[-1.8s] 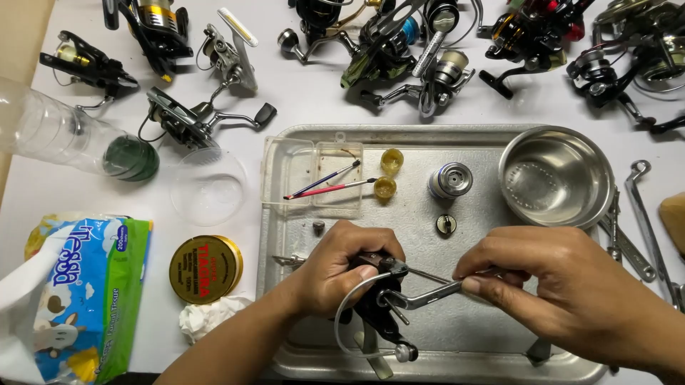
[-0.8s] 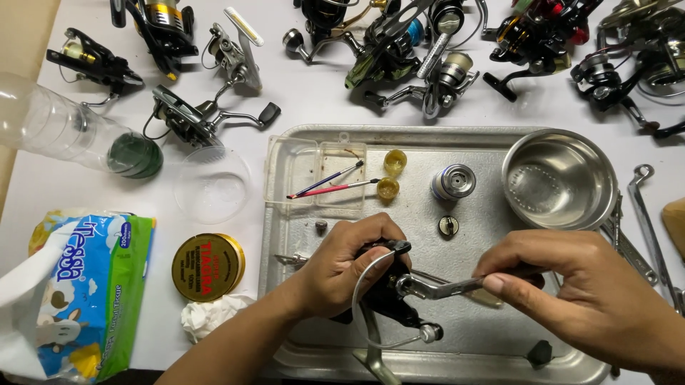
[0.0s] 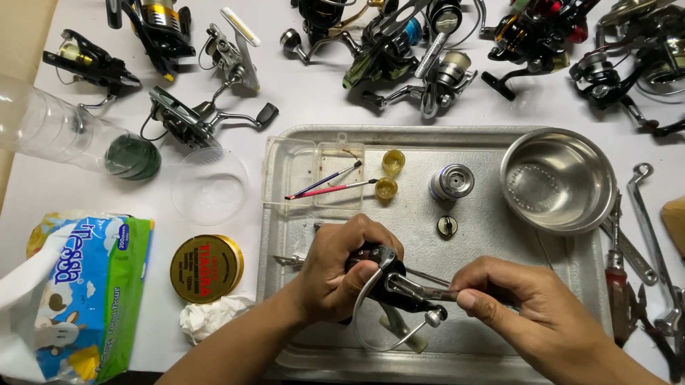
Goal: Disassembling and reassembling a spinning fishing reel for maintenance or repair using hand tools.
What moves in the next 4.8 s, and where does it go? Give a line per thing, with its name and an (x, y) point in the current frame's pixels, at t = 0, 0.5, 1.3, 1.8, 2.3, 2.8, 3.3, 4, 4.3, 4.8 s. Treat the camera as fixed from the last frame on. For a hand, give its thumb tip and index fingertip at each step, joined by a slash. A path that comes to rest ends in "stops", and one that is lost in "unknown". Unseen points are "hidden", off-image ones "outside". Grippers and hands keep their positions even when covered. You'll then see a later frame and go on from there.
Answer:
silver offset ring wrench: (452, 295) (453, 303) (452, 312) (453, 308) (465, 308) (453, 299) (447, 290) (454, 291) (436, 273) (453, 293)
silver reel body with shaft and handle: (362, 274) (361, 281) (358, 287) (359, 282) (364, 304) (362, 314) (359, 313) (364, 312) (351, 265) (362, 294)
black reel rotor with wire bail: (391, 284) (386, 290) (382, 297) (385, 294) (382, 315) (383, 326) (376, 321) (382, 320) (367, 271) (376, 299)
left hand: (370, 265)/(393, 256) (375, 259)/(396, 263) (374, 262)/(399, 269) (374, 262)/(397, 268) (396, 276)/(406, 289) (410, 290)/(401, 302) (407, 284)/(396, 298) (405, 271)/(413, 292) (332, 232)/(369, 242) (372, 246)/(397, 273)
right hand: (458, 296)/(451, 305) (460, 306)/(451, 312) (462, 313)/(453, 323) (463, 310)/(458, 322) (481, 308)/(472, 302) (466, 286)/(481, 280) (458, 275)/(488, 265) (461, 270)/(497, 266) (443, 272)/(454, 285) (464, 288)/(478, 290)

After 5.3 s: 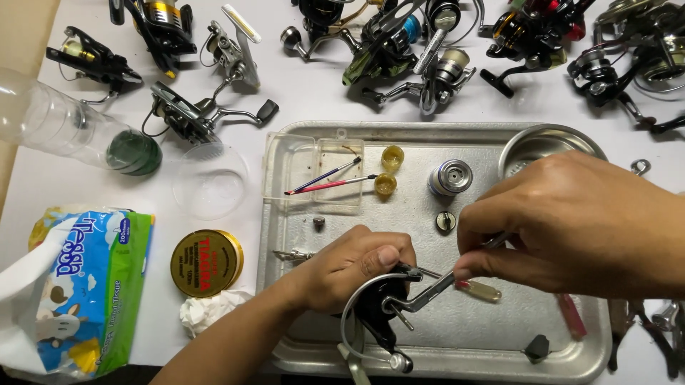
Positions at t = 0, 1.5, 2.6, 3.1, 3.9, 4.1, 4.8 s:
silver offset ring wrench: (451, 278) outside (662, 239) stops
silver reel body with shaft and handle: (364, 297) (374, 265) (382, 263) stops
black reel rotor with wire bail: (380, 306) (382, 239) (412, 267) (410, 263) stops
left hand: (396, 252)/(401, 283) (372, 224)/(383, 215) (418, 291)/(416, 244) stops
right hand: (461, 273)/(488, 260) outside (440, 277)/(437, 257) (427, 265)/(440, 259) (434, 273)/(439, 255) (433, 273)/(434, 253) (434, 267)/(439, 248)

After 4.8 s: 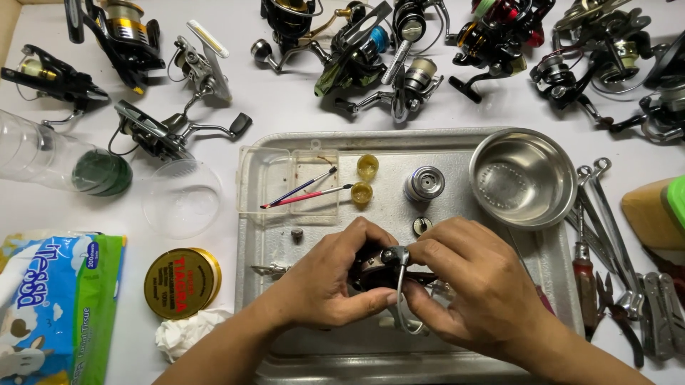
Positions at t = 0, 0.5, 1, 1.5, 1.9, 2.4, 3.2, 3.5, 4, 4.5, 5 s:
silver reel body with shaft and handle: (356, 273) (356, 269) (358, 270) (354, 268) (354, 268) (353, 271) (336, 265) (299, 251) (227, 236) (264, 238) (337, 275)
black reel rotor with wire bail: (384, 271) (385, 267) (386, 269) (381, 265) (382, 266) (380, 268) (347, 248) (295, 226) (192, 215) (247, 213) (358, 263)
small brass nut: hidden hidden hidden hidden hidden hidden (459, 251) (427, 244) (383, 234) (348, 227) (348, 227)
screwdriver with yellow and red handle: (442, 290) (442, 290) (442, 290) (442, 290) (442, 290) (442, 290) (442, 290) (395, 275) (367, 269) (371, 271) (449, 307)
left hand: (393, 298)/(392, 250) (393, 295)/(389, 248) (397, 297)/(390, 250) (392, 291)/(387, 244) (393, 294)/(388, 247) (392, 297)/(386, 253) (343, 254)/(346, 222) (280, 235)/(304, 206) (164, 231)/(198, 192) (230, 225)/(251, 197) (340, 284)/(353, 239)
right hand: (407, 276)/(411, 256) (406, 272)/(412, 256) (404, 272)/(418, 267) (401, 273)/(413, 261) (405, 268)/(416, 262) (399, 278)/(409, 265) (464, 257)/(464, 253) (417, 265)/(427, 262) (379, 234)/(388, 240) (383, 257)/(397, 251) (496, 301)/(482, 299)

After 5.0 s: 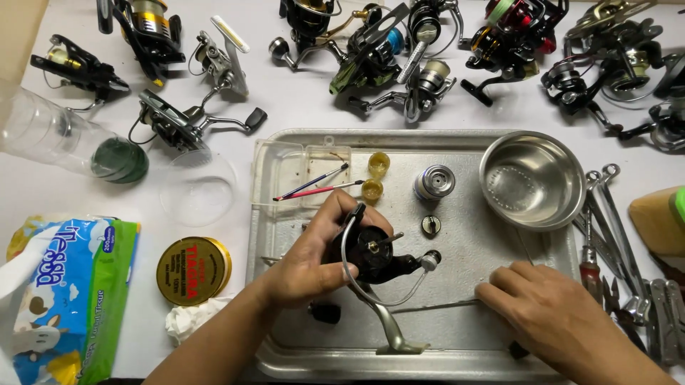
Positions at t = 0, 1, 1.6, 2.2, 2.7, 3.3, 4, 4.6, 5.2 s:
silver reel body with shaft and handle: (351, 262) (369, 269) (386, 271) (382, 275) (390, 264) (394, 287) (377, 273) stops
black reel rotor with wire bail: (371, 251) (404, 257) (428, 265) (456, 256) (506, 224) (450, 247) (414, 276) (409, 259) (412, 274)
screwdriver with yellow and red handle: (455, 305) (482, 331) stops
left hand: (355, 270)/(366, 229) (395, 300)/(395, 238) (400, 295)/(389, 249) (396, 301)/(369, 252) (390, 282)/(376, 242) (397, 304)/(395, 270) (398, 280)/(400, 250) (385, 269)/(389, 241) (393, 281)/(391, 253)
right hand: (502, 300)/(488, 298) (400, 290)/(394, 236) (421, 295)/(424, 253) (439, 286)/(462, 257) (499, 250)/(518, 213) (454, 284)/(471, 232) (449, 320)/(435, 263) (432, 271)/(430, 242) (436, 288)/(435, 260)

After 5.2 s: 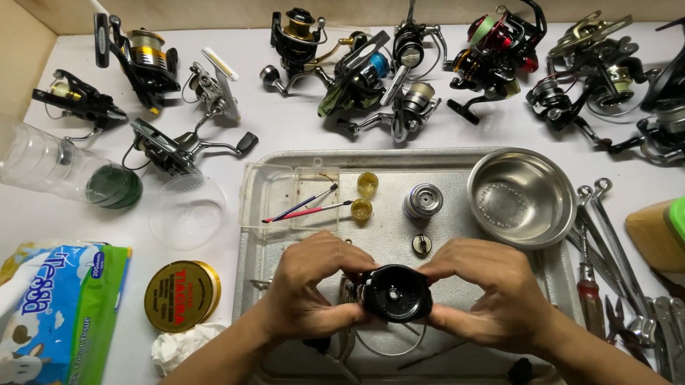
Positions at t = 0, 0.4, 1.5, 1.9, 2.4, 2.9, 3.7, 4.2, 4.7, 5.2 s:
black reel rotor with wire bail: (395, 294) (395, 295) (372, 272) (377, 286) (379, 277) (356, 248) (364, 258) stops
left hand: (377, 302)/(373, 273) (379, 308)/(374, 272) (382, 295)/(360, 252) (378, 310)/(378, 264) (390, 299)/(362, 264) (357, 253)/(354, 220) (369, 258)/(367, 229) (369, 271)/(363, 230) (371, 279)/(361, 233) (371, 276)/(355, 230)
right hand: (419, 309)/(418, 280) (416, 310)/(422, 281) (394, 318)/(414, 308) (441, 253)/(445, 269) (410, 324)/(422, 317) (433, 273)/(425, 262) (422, 285)/(418, 269) (418, 296)/(417, 277) (415, 301)/(417, 279) (414, 291)/(414, 273)

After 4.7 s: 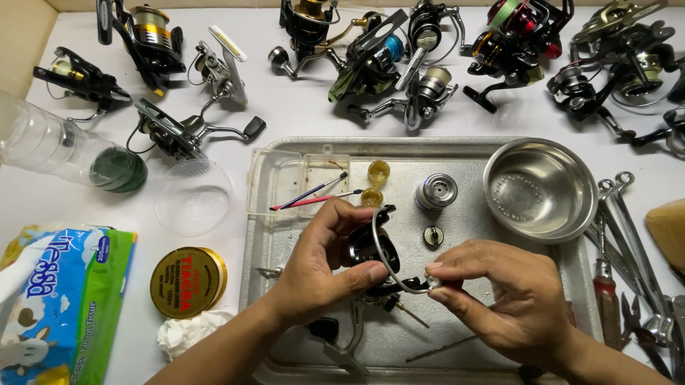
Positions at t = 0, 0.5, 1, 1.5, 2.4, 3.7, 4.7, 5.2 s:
black reel rotor with wire bail: (371, 248) (374, 247) (373, 247) (386, 249) (386, 250) (546, 201) (449, 180) (447, 175)
silver reel spool: (436, 192) (436, 192) (436, 192) (436, 192) (436, 192) (446, 200) (405, 187) (405, 187)
left hand: (384, 271)/(373, 223) (384, 269)/(368, 220) (384, 270)/(366, 219) (398, 282)/(366, 223) (399, 281)/(360, 219) (424, 210)/(456, 173) (371, 219)/(377, 210) (363, 310)/(362, 269)
right hand: (429, 295)/(432, 272) (429, 285)/(430, 267) (428, 283)/(430, 264) (444, 283)/(440, 273) (419, 302)/(429, 290) (579, 247)/(597, 234) (466, 203)/(475, 186) (469, 213)/(481, 180)

